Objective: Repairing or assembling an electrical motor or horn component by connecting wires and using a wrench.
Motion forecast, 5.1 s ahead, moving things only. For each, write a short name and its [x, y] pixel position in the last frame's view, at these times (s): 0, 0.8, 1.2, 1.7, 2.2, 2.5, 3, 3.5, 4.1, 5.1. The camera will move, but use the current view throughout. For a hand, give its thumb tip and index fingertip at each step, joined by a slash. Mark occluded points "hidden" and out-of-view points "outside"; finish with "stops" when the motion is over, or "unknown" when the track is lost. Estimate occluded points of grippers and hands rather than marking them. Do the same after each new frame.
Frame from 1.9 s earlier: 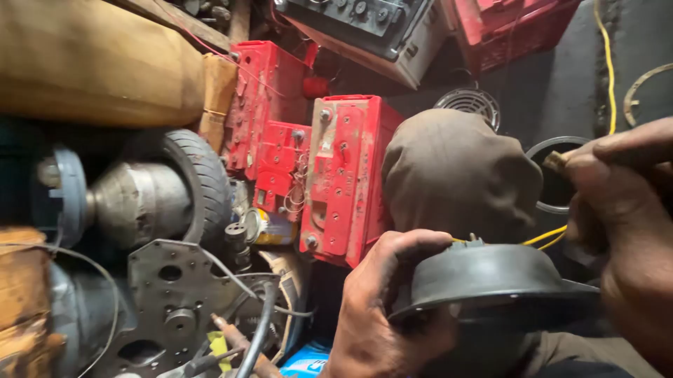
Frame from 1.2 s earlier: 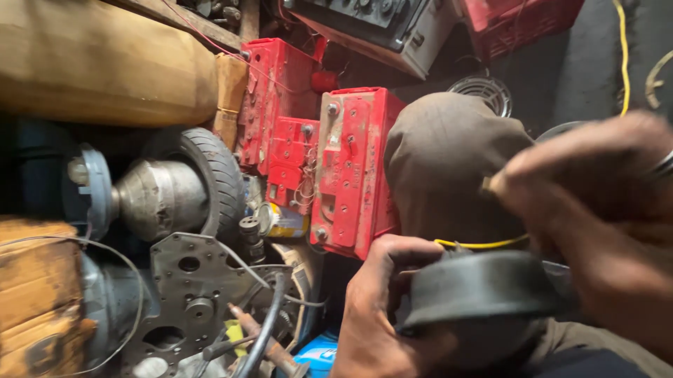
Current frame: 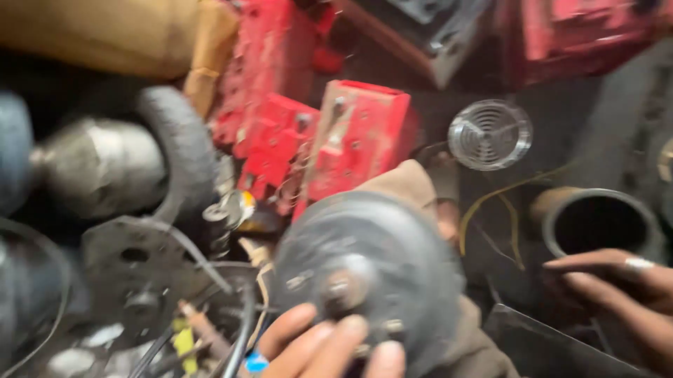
round grey metal horn body: [366, 278] [398, 268] [411, 272] [613, 250] [604, 227] [595, 223] stops
yellow and black taped wire: hidden hidden hidden hidden hidden hidden hidden [457, 106] outside hidden
left hand: [385, 358]/[388, 354] outside/[358, 260] [464, 373]/[369, 249] [665, 324]/[613, 225] [631, 275]/[601, 212] [567, 194]/[549, 165] [424, 166]/[421, 165] [432, 117]/[431, 122] outside [383, 238]/[381, 246]
right hand: [577, 280]/[560, 269] [500, 312]/[504, 296] [446, 350]/[443, 318] outside/[667, 299] [640, 272]/[627, 254] [642, 249]/[640, 236] outside outside/[670, 215] [588, 299]/[569, 275] [666, 218]/[665, 220]

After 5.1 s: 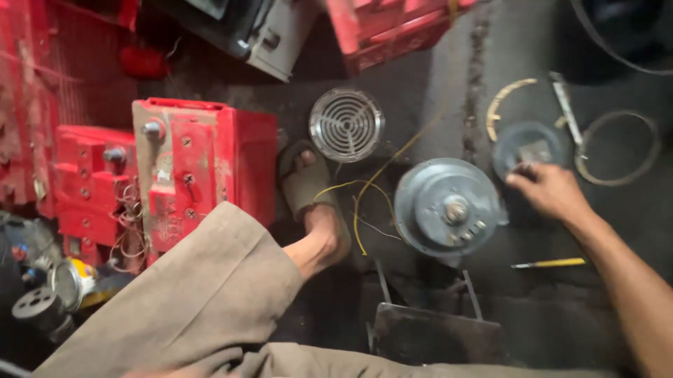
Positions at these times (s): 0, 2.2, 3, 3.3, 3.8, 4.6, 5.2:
round grey metal horn body: [448, 208] [448, 208] [480, 214] [479, 222] stops
small steel wrench: hidden hidden [541, 271] [522, 279] [502, 298] [565, 292] [544, 258]
right hand: [523, 173]/[522, 173] [370, 185]/[369, 180] [541, 278]/[532, 259] [521, 278]/[516, 283] [501, 278]/[490, 290] [564, 292]/[562, 277] [562, 256]/[572, 252]

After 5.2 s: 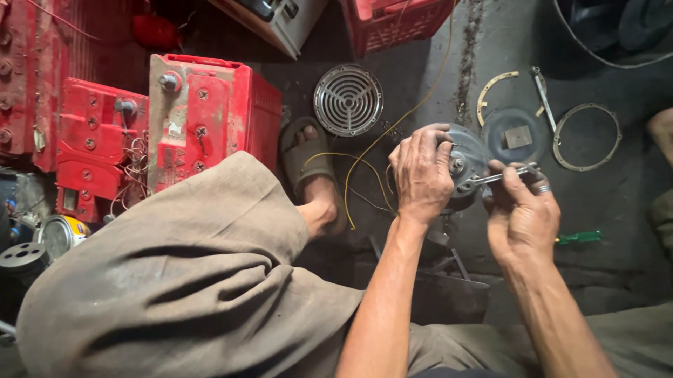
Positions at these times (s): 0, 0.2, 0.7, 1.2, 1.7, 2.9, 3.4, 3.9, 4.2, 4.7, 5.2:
small steel wrench: [501, 175] [499, 175] [508, 160] [474, 180] [481, 203] hidden [495, 197] [480, 208] [477, 212] [463, 220] [457, 221]
left hand: [450, 144]/[448, 138] [450, 143]/[447, 138] [453, 142]/[450, 136] [458, 143]/[454, 136] [456, 140]/[454, 133] [440, 141]/[434, 133] [451, 148]/[449, 142] [458, 143]/[454, 137] [458, 144]/[454, 137] [457, 147]/[455, 140] [457, 149]/[456, 143]
right hand: [513, 170]/[520, 168] [508, 169]/[519, 167] [497, 160]/[505, 151] [481, 185]/[472, 174] [469, 197]/[479, 184] unknown

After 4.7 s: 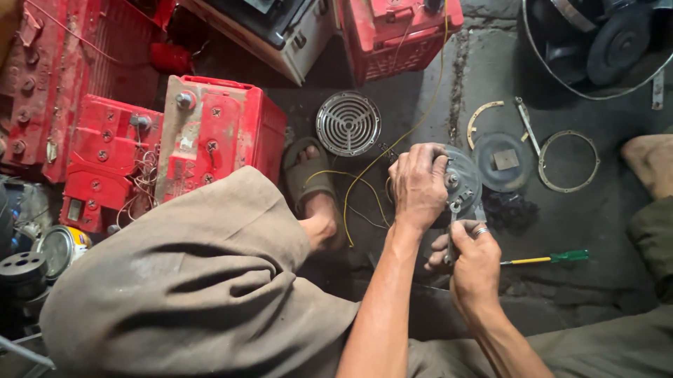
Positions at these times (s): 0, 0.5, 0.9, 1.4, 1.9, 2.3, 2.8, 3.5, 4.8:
small steel wrench: [452, 229] [446, 230] [466, 215] [473, 205] [481, 196] [487, 189] [468, 214] hidden [460, 217]
right hand: [460, 223]/[454, 229] [456, 218]/[450, 223] [468, 220]/[465, 223] [476, 206]/[482, 209] [454, 169]/[447, 157] [499, 189]/[493, 183] [479, 219]/[477, 229] [467, 176]/[462, 177] [420, 237]/[425, 229]

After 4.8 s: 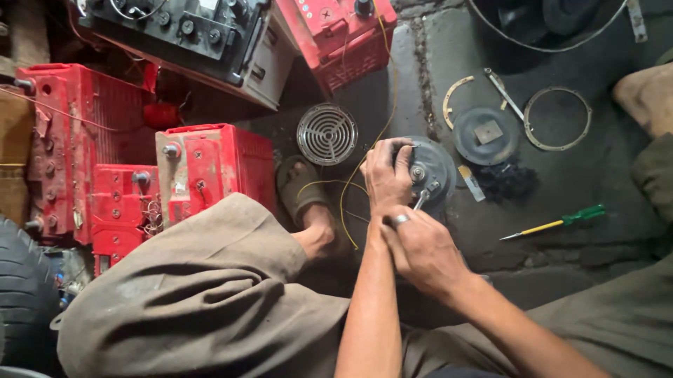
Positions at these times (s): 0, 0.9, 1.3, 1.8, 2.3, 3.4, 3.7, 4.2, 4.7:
small steel wrench: [420, 203] [441, 207] [439, 207] [439, 208] [448, 161] [443, 179] [433, 170] [447, 200] [444, 207]
right hand: [386, 229]/[389, 221] [456, 214]/[452, 195] [451, 216]/[445, 219] [448, 216]/[443, 225] [451, 166]/[449, 160] [473, 174]/[473, 161] [455, 160]/[449, 148] [459, 207]/[459, 219] [452, 212]/[451, 223]

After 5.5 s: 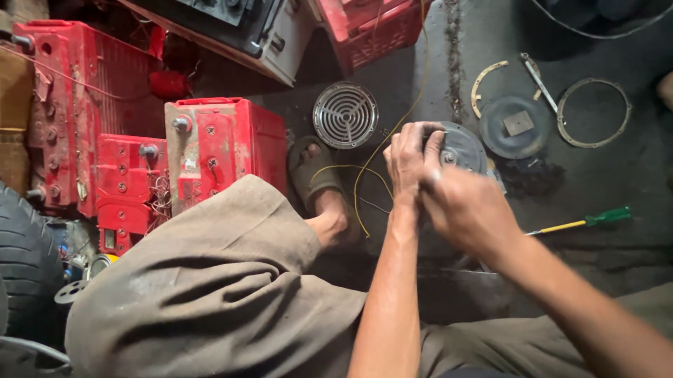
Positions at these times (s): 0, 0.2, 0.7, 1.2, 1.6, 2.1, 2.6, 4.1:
round grey metal horn body: [450, 155] [451, 160] [451, 164] [452, 158] [454, 160] [457, 158] [459, 158] [469, 159]
small steel wrench: [469, 197] [469, 197] [481, 188] [494, 180] [509, 196] [490, 254] stops
left hand: [442, 134]/[439, 130] [443, 131]/[441, 128] [442, 133]/[441, 128] [446, 131]/[444, 127] [446, 130]/[444, 128] [449, 131]/[446, 126] [448, 131]/[447, 126] [488, 174]/[487, 164]
right hand: [425, 196]/[425, 179] [470, 231]/[464, 213] [457, 144]/[455, 140] [518, 187]/[510, 178] [537, 154]/[519, 167] [464, 183]/[474, 173] [478, 188]/[467, 171] [520, 165]/[520, 152]

